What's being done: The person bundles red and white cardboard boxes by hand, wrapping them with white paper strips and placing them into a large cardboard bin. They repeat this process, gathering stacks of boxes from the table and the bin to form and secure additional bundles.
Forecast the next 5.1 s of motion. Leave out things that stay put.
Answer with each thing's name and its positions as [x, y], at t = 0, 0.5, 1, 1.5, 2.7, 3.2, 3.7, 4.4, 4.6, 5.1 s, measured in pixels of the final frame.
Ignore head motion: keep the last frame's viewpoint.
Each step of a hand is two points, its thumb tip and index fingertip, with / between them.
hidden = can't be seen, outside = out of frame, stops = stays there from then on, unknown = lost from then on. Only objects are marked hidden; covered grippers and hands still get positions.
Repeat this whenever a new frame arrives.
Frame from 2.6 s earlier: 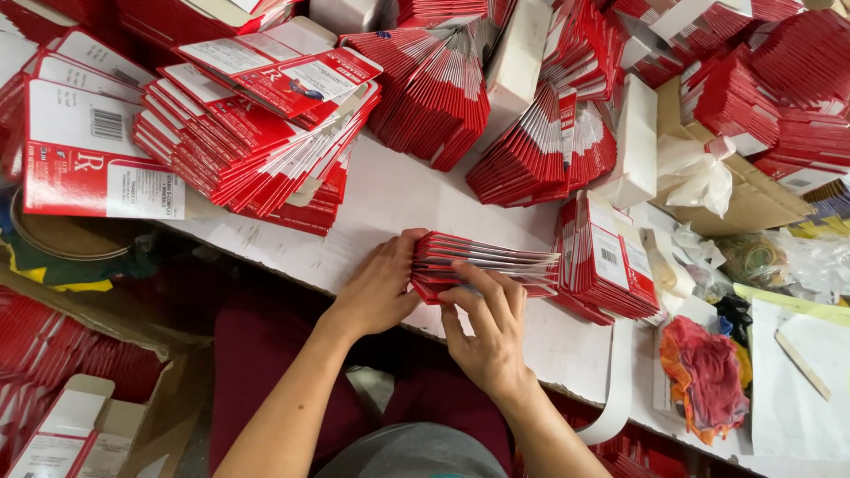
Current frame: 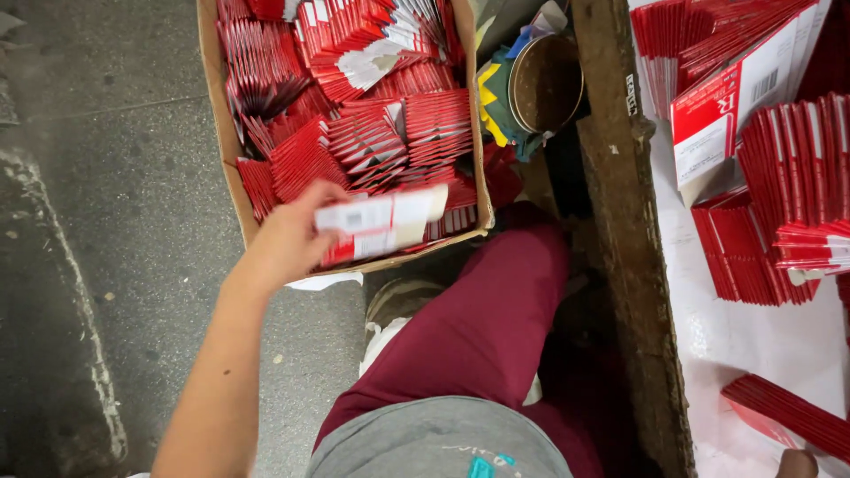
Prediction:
small stack of flat red and white cartons: hidden hidden [834, 445] outside [825, 440] [766, 456] outside outside outside hidden
flat red and white carton: [379, 223] [384, 233] [399, 230] [601, 332] hidden hidden hidden hidden hidden hidden
left hand: [338, 231]/[338, 198] [353, 256]/[358, 237] [371, 240]/[378, 215] [541, 319]/[552, 286] [778, 452]/outside [727, 430]/[744, 414] outside [582, 466]/[616, 457] [576, 465]/[610, 455] [547, 420]/[567, 404]

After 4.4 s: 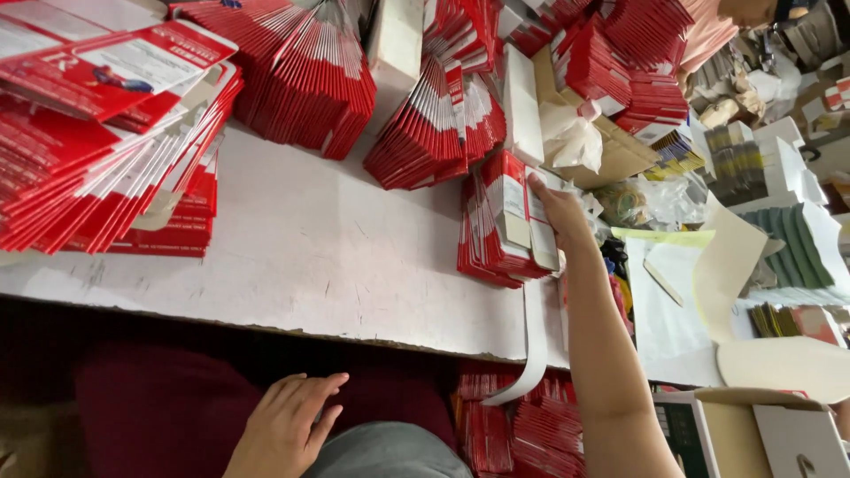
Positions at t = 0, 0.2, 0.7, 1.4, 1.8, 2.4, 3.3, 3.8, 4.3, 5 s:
thick stack of flat red and white cartons: [489, 236] [489, 236] [489, 236] [470, 206] hidden hidden hidden [488, 206] stops
small stack of flat red and white cartons: hidden hidden hidden hidden outside outside outside [366, 233] [351, 232] [350, 246]
flat red and white carton: hidden hidden hidden hidden hidden hidden hidden hidden [370, 185] [487, 160]
left hand: [341, 408]/[341, 373] [336, 418]/[336, 380] [305, 415]/[303, 380] [293, 390]/[290, 366] [229, 418]/[228, 402] outside outside [350, 269]/[313, 198] [345, 275]/[252, 172] [334, 272]/[278, 204]
right hand: [534, 179]/[528, 197] [568, 169]/[550, 184] [413, 288]/[437, 277] [432, 241]/[460, 228] [230, 377]/[232, 348] outside outside [384, 254]/[421, 202] [367, 260]/[377, 198] [498, 178]/[489, 163]

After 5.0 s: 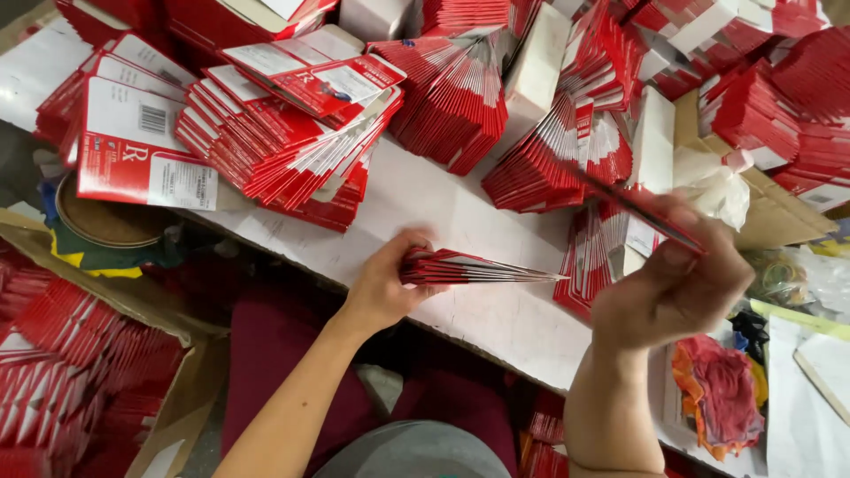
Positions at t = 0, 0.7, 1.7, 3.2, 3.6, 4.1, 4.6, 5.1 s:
small stack of flat red and white cartons: [467, 270] [470, 250] [470, 250] [471, 263] [453, 259] [468, 242] [487, 234] [469, 232]
flat red and white carton: [635, 210] [479, 267] hidden hidden hidden hidden hidden hidden
left hand: [447, 291]/[412, 221] [464, 286]/[440, 223] [450, 271]/[431, 239] [444, 268]/[433, 243] [451, 275]/[434, 245] [289, 371]/[278, 348] outside outside
right hand: [644, 230]/[639, 214] [501, 252]/[515, 193] [443, 277]/[448, 258] [438, 288]/[448, 265] [423, 282]/[453, 231] [473, 260]/[486, 231] [481, 245]/[492, 223] [474, 246]/[489, 224]

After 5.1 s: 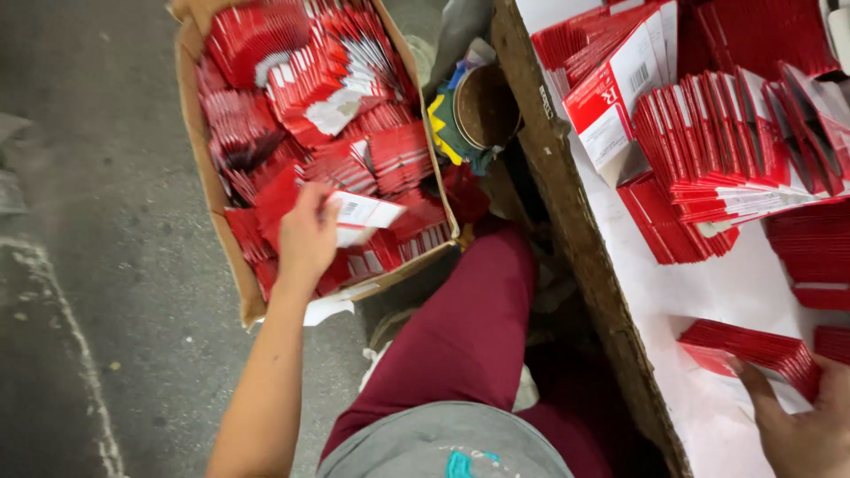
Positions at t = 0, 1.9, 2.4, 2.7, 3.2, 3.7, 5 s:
thick stack of flat red and white cartons: outside outside outside outside outside outside [789, 420]
small stack of flat red and white cartons: [750, 361] [777, 400] [818, 425] outside outside hidden hidden
right hand: [742, 377]/[784, 377] [786, 437]/[804, 437] outside outside outside outside outside/[804, 462]

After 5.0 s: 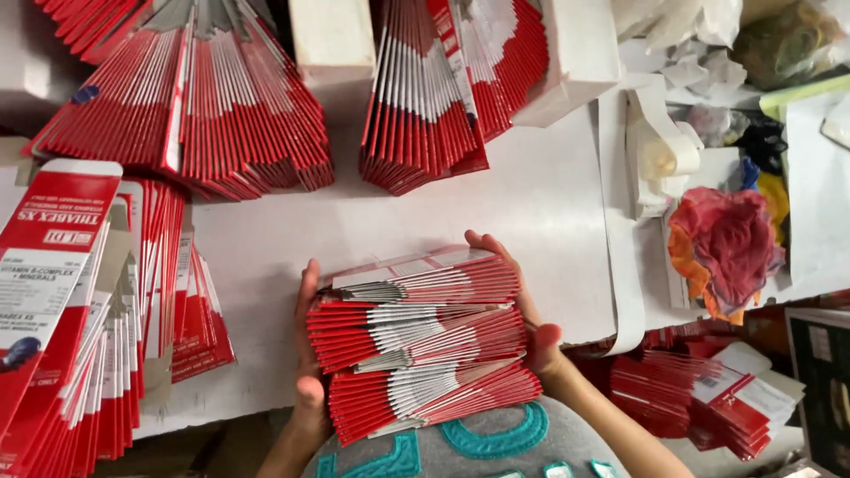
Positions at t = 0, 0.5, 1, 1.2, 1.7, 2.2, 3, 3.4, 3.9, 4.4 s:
thick stack of flat red and white cartons: [422, 345] [447, 352] [476, 370] [477, 365] [509, 358] [522, 360] [504, 347] [499, 350] [448, 373] [438, 348]
thin bunch of flat red and white cartons: hidden hidden hidden hidden hidden hidden [499, 237] [493, 222] [474, 196] [392, 373]
left hand: [303, 382]/[317, 276] [321, 390]/[323, 271] [447, 297]/[397, 289] [493, 285]/[450, 254] [503, 263]/[470, 255] [499, 282]/[496, 266] [497, 269]/[506, 253] [500, 276]/[495, 245] [433, 246]/[532, 223] [358, 407]/[290, 373]
right hand: [558, 332]/[482, 242] [569, 338]/[490, 246] [538, 295]/[487, 231] [527, 290]/[499, 230] [527, 295]/[511, 235] [526, 295]/[512, 234] [548, 297]/[516, 256] [520, 370]/[513, 268] [499, 417]/[477, 285] [473, 364]/[487, 269]

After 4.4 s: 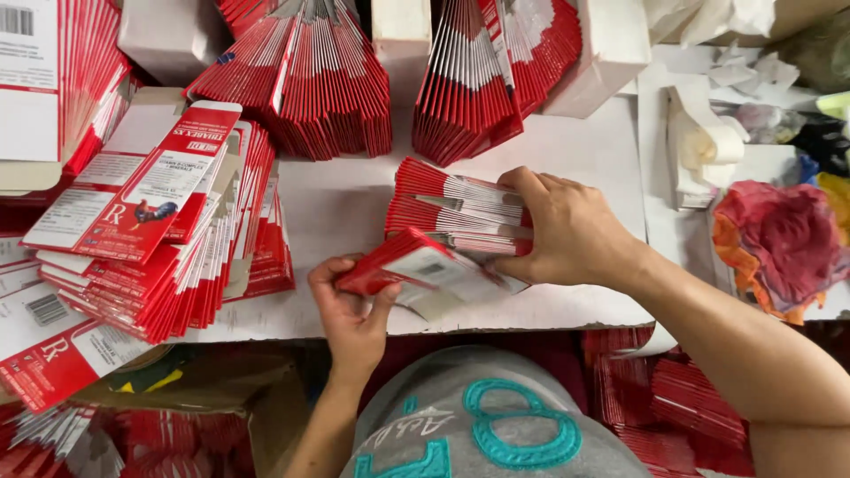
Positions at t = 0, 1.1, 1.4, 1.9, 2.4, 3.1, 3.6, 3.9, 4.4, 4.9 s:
thick stack of flat red and white cartons: [458, 212] [445, 261] [437, 276] [417, 243] [452, 248] [444, 258] [454, 231] [454, 244] [452, 266] [452, 264]
thin bunch of flat red and white cartons: [425, 272] [448, 315] hidden hidden hidden hidden hidden hidden hidden hidden
left hand: [394, 289]/[347, 259] [415, 330]/[373, 206] [412, 325]/[372, 209] [395, 345]/[294, 183] [453, 322]/[366, 190] [457, 318]/[403, 182] [353, 190]/[382, 140] [349, 218]/[383, 175] [350, 264]/[391, 225] [348, 250]/[388, 209]
right hand: [493, 269]/[510, 189] [433, 332]/[478, 207] [432, 356]/[443, 212] [463, 295]/[483, 204] [539, 377]/[541, 133] [472, 316]/[399, 206] [495, 300]/[568, 181] [495, 314]/[543, 189] [491, 334]/[547, 201] [494, 327]/[543, 203]

